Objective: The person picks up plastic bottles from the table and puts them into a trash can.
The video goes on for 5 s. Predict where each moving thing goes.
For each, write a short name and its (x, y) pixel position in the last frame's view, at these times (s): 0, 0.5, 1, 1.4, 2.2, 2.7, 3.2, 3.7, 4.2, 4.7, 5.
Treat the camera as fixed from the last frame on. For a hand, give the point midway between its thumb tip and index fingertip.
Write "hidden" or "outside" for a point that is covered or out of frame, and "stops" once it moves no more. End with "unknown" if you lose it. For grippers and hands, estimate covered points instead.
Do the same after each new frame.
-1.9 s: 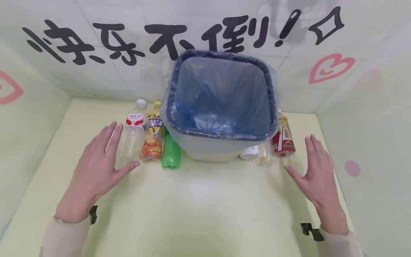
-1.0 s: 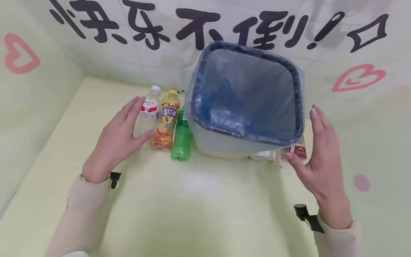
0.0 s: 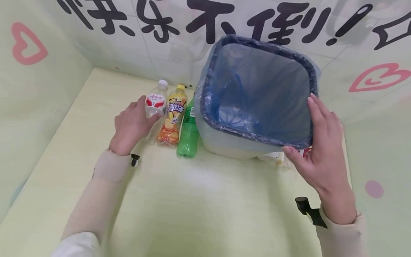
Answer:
clear water bottle with white and red label: (154, 109) (155, 106) (147, 103) (146, 90) (198, 51) (241, 52) (269, 76) (238, 117) stops
left hand: (148, 106) (149, 109) (141, 98) (141, 85) (194, 51) (242, 50) (261, 77) (277, 70) (280, 62) (186, 21) (156, 42)
right hand: (291, 124) (291, 126) (288, 129) (305, 114) unknown

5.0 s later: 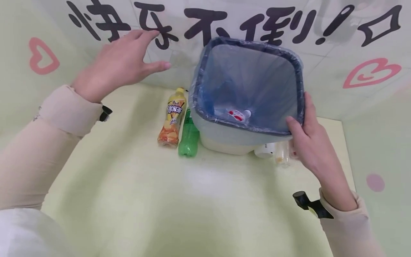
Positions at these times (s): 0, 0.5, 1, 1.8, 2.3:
yellow and orange iced tea bottle: (173, 118) (173, 118) (173, 118) (176, 116) (153, 76)
left hand: (157, 48) (172, 92) (174, 106) (176, 112) (156, 69)

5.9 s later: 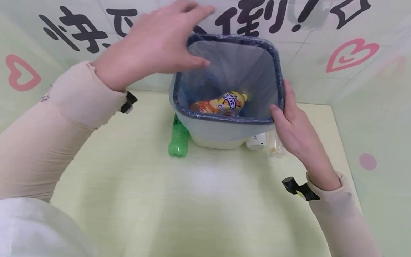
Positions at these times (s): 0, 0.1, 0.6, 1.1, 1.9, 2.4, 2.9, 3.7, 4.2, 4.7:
green soda bottle: (179, 136) (179, 136) (179, 136) (179, 136) (179, 136) (181, 136) (177, 137) (126, 56) hidden hidden
left hand: (204, 33) (191, 20) (146, 48) (162, 83) (176, 109) (182, 113) (183, 115) (116, 37) unknown

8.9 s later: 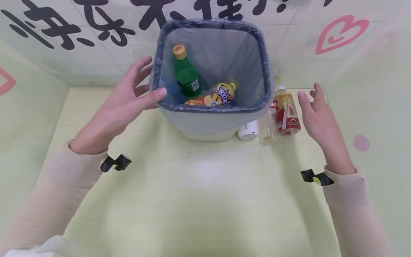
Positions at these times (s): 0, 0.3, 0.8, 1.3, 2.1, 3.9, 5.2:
gold and red bottle with white cap: (286, 111) (286, 111) (286, 111) (285, 111) (293, 100) (240, 36) (228, 98)
left hand: (152, 74) (157, 77) (161, 81) (164, 85) (165, 85) unknown
right hand: (305, 87) (308, 88) (297, 96) (285, 103) (293, 94) (245, 27) (267, 35)

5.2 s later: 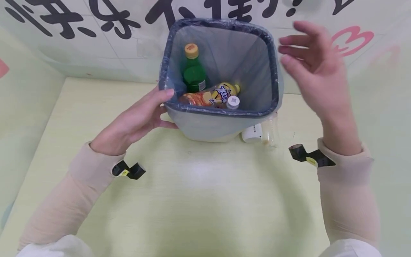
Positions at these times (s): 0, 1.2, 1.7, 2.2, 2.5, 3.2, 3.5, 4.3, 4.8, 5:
clear bottle with red label and yellow cap: (270, 129) (270, 129) (270, 129) (270, 129) (270, 129) (270, 129) (268, 131) (271, 131) (299, 87) (302, 81)
right hand: (279, 47) (296, 68) (286, 78) (279, 85) (275, 90) (269, 94) (265, 104) (267, 106) (294, 75) (300, 66)

